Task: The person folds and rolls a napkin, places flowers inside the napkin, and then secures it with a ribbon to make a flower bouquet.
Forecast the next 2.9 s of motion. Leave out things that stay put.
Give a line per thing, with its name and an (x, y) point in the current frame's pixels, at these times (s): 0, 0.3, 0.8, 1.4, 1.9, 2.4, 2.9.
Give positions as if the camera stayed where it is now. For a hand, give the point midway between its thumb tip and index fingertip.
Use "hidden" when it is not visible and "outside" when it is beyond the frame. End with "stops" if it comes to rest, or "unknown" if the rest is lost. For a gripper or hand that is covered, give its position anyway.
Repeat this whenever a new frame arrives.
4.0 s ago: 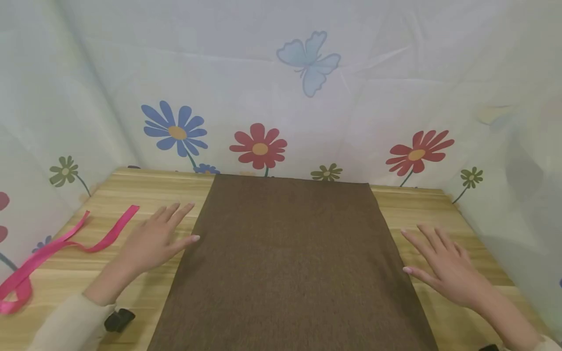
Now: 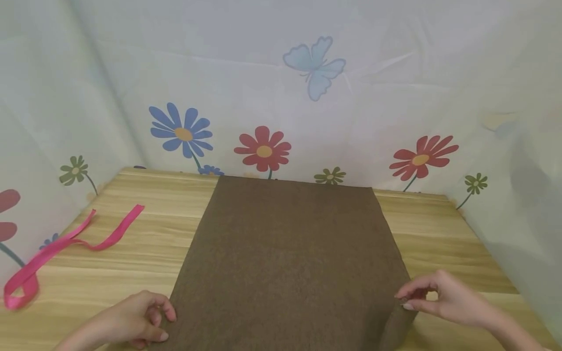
brown cloth napkin: (294, 267) (293, 266) (288, 265) (282, 262) (277, 262) (271, 257) (267, 251)
right hand: (393, 300) (372, 274) (341, 244) (307, 222) (286, 208) (271, 193) (257, 181)

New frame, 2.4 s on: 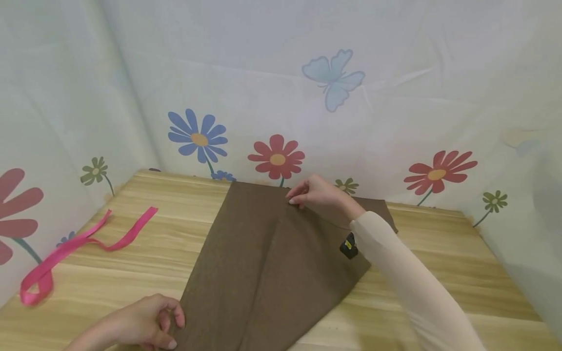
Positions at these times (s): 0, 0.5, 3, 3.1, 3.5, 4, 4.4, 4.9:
brown cloth napkin: (281, 265) (277, 260) (262, 250) (262, 250) (260, 247) stops
right hand: (284, 201) (270, 188) (242, 183) (245, 187) (265, 192) (299, 197) (329, 203) (349, 211)

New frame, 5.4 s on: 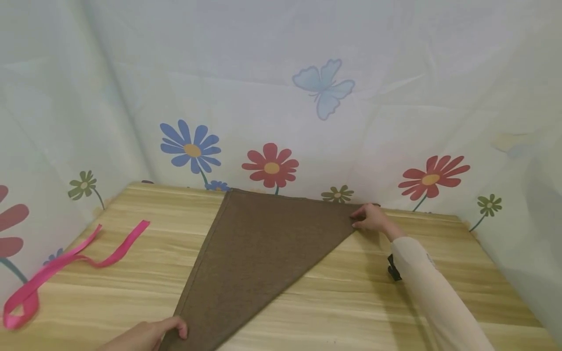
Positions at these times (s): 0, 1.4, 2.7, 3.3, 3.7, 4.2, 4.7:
brown cloth napkin: (260, 255) (282, 263) (303, 270) stops
left hand: (179, 344) (186, 340) (200, 310) (199, 309) (198, 305) (193, 301) (193, 301)
right hand: (345, 219) (386, 254) (419, 282) (413, 277) (387, 257) (365, 232) (349, 225)

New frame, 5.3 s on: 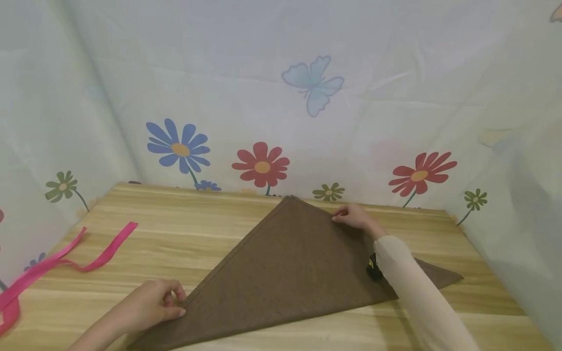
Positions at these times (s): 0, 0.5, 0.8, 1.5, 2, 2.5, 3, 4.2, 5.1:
left hand: (183, 304) (183, 304) (183, 303) (183, 303) (178, 301) (177, 307) (175, 310) (154, 333) (139, 344)
right hand: (326, 216) (317, 212) (317, 210) (317, 207) (313, 203) (316, 210) (339, 220) (358, 238) (223, 309)

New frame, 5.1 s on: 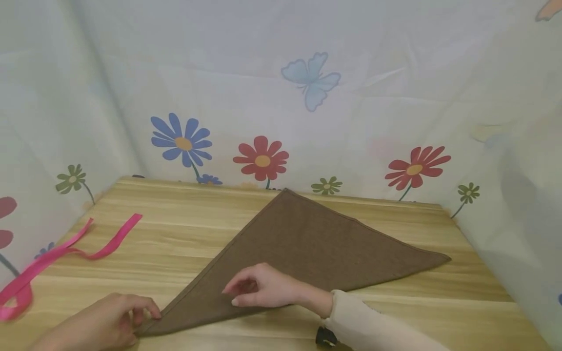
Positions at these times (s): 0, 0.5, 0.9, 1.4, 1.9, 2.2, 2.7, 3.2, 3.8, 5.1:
left hand: (147, 327) (146, 321) (147, 323) (151, 314) (178, 307) (188, 306) (190, 305) (174, 302) (181, 318) (207, 304)
right hand: (226, 294) (187, 312) (179, 314) (176, 324) (191, 320) (201, 316) (200, 313) (198, 315) (198, 316) (215, 313)

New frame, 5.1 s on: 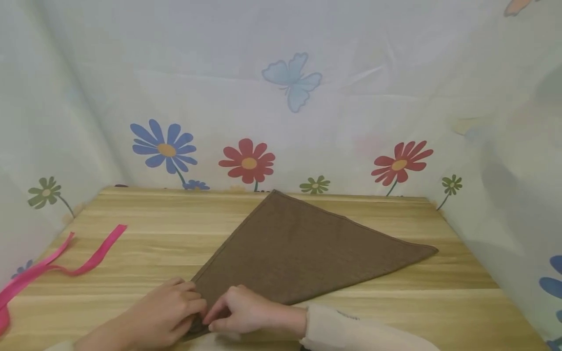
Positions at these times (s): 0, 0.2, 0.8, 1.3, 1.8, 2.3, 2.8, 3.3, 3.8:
left hand: (196, 313) (199, 314) (185, 317) (193, 314) (197, 313) (209, 307) (217, 300) (211, 302) (210, 304)
right hand: (205, 322) (204, 322) (202, 324) (204, 321) (210, 318) (220, 312) stops

